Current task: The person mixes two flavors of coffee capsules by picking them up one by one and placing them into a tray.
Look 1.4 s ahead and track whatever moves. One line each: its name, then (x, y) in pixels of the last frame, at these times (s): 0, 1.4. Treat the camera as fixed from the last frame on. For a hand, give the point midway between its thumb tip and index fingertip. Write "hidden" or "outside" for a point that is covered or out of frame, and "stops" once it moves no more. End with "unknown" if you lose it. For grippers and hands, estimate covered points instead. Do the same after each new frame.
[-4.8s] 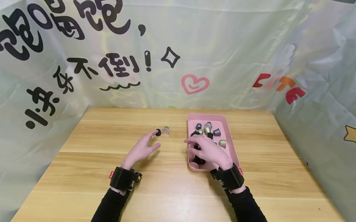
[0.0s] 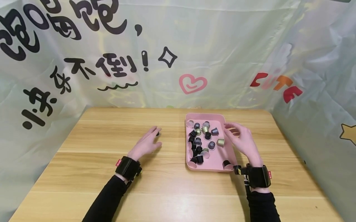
black coffee capsule: (158, 133) (176, 141)
left hand: (163, 136) (183, 144)

